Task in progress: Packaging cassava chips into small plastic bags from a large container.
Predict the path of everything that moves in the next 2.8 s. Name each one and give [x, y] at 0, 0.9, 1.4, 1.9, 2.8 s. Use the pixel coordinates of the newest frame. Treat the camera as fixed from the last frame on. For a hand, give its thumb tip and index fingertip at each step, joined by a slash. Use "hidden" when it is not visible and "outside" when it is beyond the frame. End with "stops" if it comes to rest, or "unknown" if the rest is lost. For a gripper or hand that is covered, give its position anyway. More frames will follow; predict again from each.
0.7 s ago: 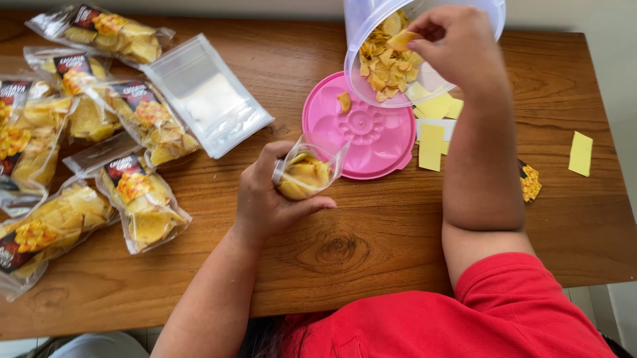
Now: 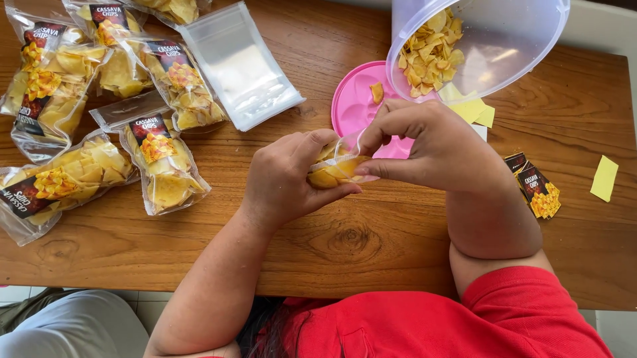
left hand: [361, 187]/[337, 140] [361, 200]/[336, 137] stops
right hand: [359, 172]/[363, 156] [346, 177]/[355, 168] [335, 183]/[354, 167] [339, 181]/[353, 158] [443, 49]/[433, 20]

